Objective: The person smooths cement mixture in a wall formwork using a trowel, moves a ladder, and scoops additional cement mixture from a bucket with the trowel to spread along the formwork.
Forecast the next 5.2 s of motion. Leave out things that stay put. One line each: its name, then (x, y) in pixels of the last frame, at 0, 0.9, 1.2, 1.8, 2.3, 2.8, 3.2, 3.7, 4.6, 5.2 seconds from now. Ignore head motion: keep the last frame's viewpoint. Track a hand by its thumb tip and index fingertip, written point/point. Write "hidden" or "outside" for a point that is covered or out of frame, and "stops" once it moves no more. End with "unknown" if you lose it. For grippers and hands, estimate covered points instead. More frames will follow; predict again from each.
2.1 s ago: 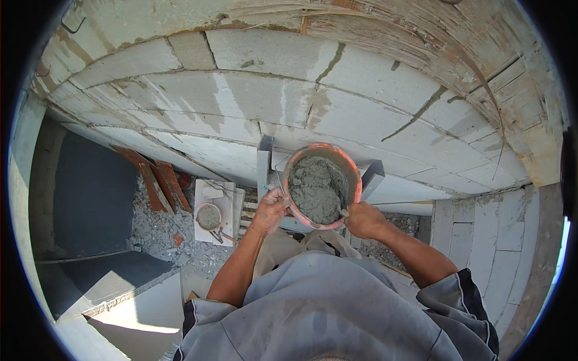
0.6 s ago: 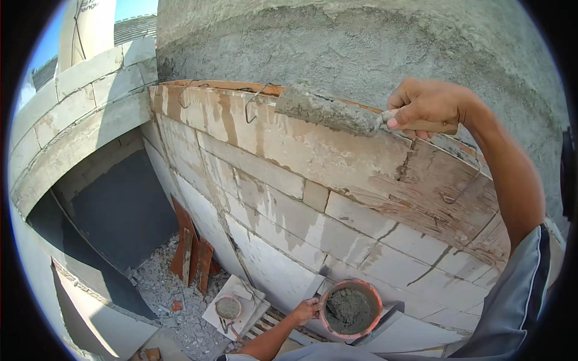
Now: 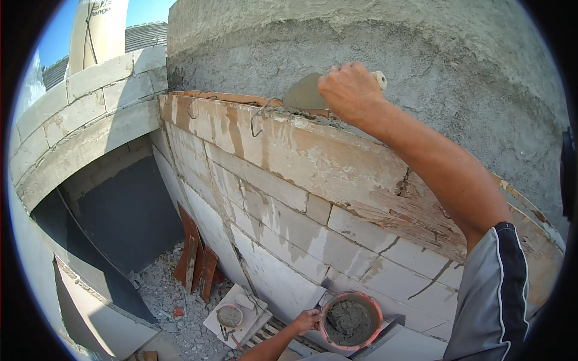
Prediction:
steel trowel with wooden handle: (318, 92) (377, 309) (366, 332) (358, 339) (361, 336) (396, 262) (331, 85) (309, 95) (306, 87) (311, 107)
right hand: (337, 96)/(340, 98) (389, 322)/(391, 319) (374, 342)/(375, 342) (361, 347)/(367, 346) (370, 347)/(372, 341) (430, 271)/(436, 265) (362, 86)/(368, 90) (327, 91)/(330, 91) (330, 81)/(332, 79) (331, 93)/(334, 90)

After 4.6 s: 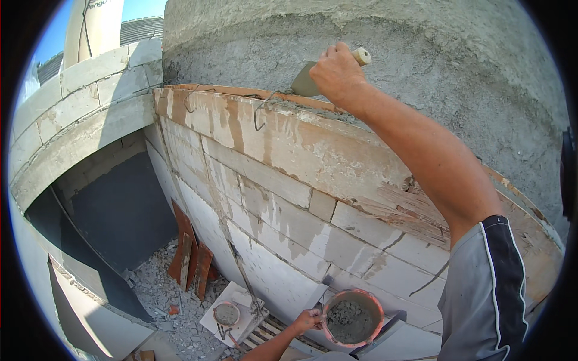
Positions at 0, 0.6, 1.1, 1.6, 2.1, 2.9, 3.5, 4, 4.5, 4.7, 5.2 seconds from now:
steel trowel with wooden handle: (312, 78) (319, 97) (388, 300) (382, 322) (361, 344) (364, 329) (370, 203) (276, 68) (310, 46) (297, 44) (263, 80)
left hand: (326, 314)/(323, 319) (324, 318)/(321, 322) (324, 320)/(324, 318) (338, 331)/(340, 325) (334, 327)/(332, 326) (320, 323)/(320, 321) (326, 320)/(324, 322) stops
right hand: (337, 72)/(340, 70) (340, 84)/(343, 81) (413, 305)/(414, 301) (392, 329)/(393, 329) (365, 355)/(369, 351) (376, 346)/(379, 337) (417, 212)/(420, 209) (301, 62)/(304, 63) (346, 51)/(345, 52) (328, 48)/(328, 50) (279, 70)/(281, 72)

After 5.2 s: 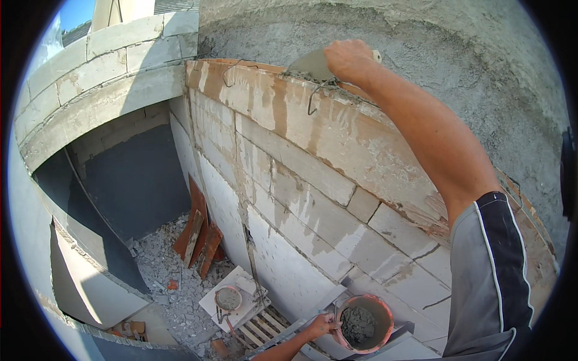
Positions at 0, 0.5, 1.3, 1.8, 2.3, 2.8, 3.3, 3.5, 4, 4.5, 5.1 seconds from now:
steel trowel with wooden handle: (319, 65) (322, 62) (401, 305) (406, 327) (365, 354) (374, 337) (414, 289) (417, 181) (331, 59) (330, 39) (328, 57)
orange cement bucket: (363, 324) (363, 322) (362, 324) (374, 334) (373, 337) (366, 326) (359, 329) (361, 322) stops
left hand: (341, 321)/(337, 324) (342, 320)/(336, 322) (340, 327)/(339, 323) (354, 338)/(360, 330) (353, 339)/(353, 335) (342, 325)/(342, 320) (337, 321)/(333, 318) (337, 319)/(334, 317) (343, 318)/(338, 318) stops
right hand: (338, 57)/(338, 60) (340, 59)/(341, 61) (427, 315)/(427, 311) (408, 342)/(412, 341) outside (381, 356)/(385, 350) (447, 304)/(449, 293) (457, 197)/(460, 196) (347, 54)/(348, 55) (354, 42)/(354, 43) (341, 44)/(344, 46)

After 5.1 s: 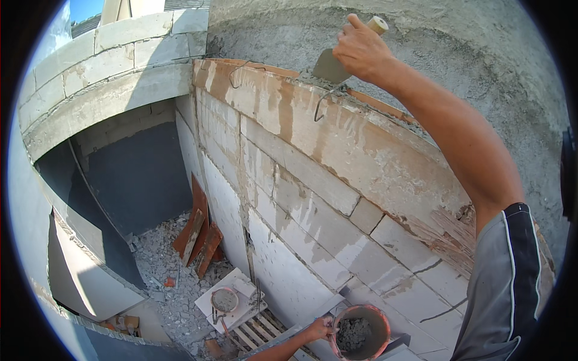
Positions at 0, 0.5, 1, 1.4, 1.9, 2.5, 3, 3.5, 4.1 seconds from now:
steel trowel with wooden handle: (338, 61) (337, 48) (389, 86) (403, 332) (393, 349) outside (380, 348) (466, 195) (400, 93)
orange cement bucket: (359, 333) (361, 331) (359, 335) (361, 335) (369, 349) (371, 348) (357, 335) stops
left hand: (340, 328)/(335, 328) (339, 327)/(335, 327) (336, 329)/(333, 328) (338, 340)/(340, 333) (351, 351)/(353, 347) (355, 345)/(351, 341) (331, 331)/(332, 328) (331, 325)/(327, 326) (333, 326)/(329, 326)
right hand: (352, 48)/(355, 51) (341, 33)/(344, 32) (440, 126)/(442, 113) (418, 348)/(421, 342) outside outside outside (496, 220)/(495, 220) (422, 97)/(426, 97)

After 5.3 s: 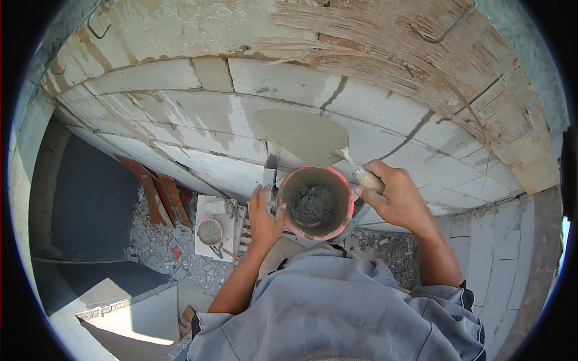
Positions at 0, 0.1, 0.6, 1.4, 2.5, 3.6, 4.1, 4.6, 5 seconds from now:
steel trowel with wooden handle: (325, 146) (341, 160) (364, 187) (363, 223) hidden hidden hidden outside outside
orange cement bucket: (315, 202) (315, 202) (315, 202) (309, 204) (241, 219) (186, 234) (177, 209) (160, 182) (127, 176)
left hand: (279, 200)/(269, 190) (293, 210)/(290, 192) (279, 195)/(260, 172) (270, 199)/(264, 193) (208, 256)/(206, 242) (164, 282)/(164, 268) (156, 254)/(156, 241) (136, 221)/(139, 209) (101, 227)/(106, 216)
right hand: (362, 186)/(368, 169) (364, 205)/(370, 191) (364, 229)/(373, 217) (368, 240)/(374, 225) outside unknown

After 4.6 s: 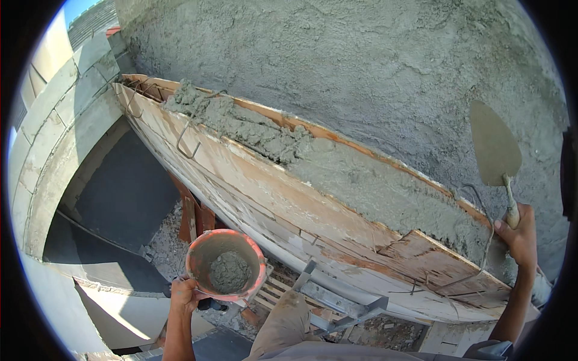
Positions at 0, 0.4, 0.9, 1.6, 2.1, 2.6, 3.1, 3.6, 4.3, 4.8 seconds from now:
steel trowel with wooden handle: (501, 162) (484, 176) (492, 177) (485, 178) (465, 136) (272, 99) (292, 56) (280, 52) (231, 85) (180, 57)
orange cement bucket: (226, 264) (207, 264) (183, 272) (154, 244) (174, 235) (178, 234) (195, 244) (193, 244) (190, 242) (178, 247)
left hand: (198, 283)/(201, 273) (175, 288)/(179, 279) (145, 300)/(153, 289) (116, 284)/(124, 273) (139, 272)/(145, 260) (145, 272)/(149, 261) (156, 281)/(160, 268) (156, 279)/(157, 270) (156, 280)/(158, 268) (149, 288)/(152, 274)
right hand: (499, 224)/(511, 213) (486, 228)/(500, 228) (488, 225)/(499, 227) (485, 227)/(496, 227) (490, 184)/(501, 168) (376, 111)/(344, 86) (395, 57)/(386, 47) (390, 72)/(394, 72) (280, 131)/(280, 117) (206, 73)/(211, 79)

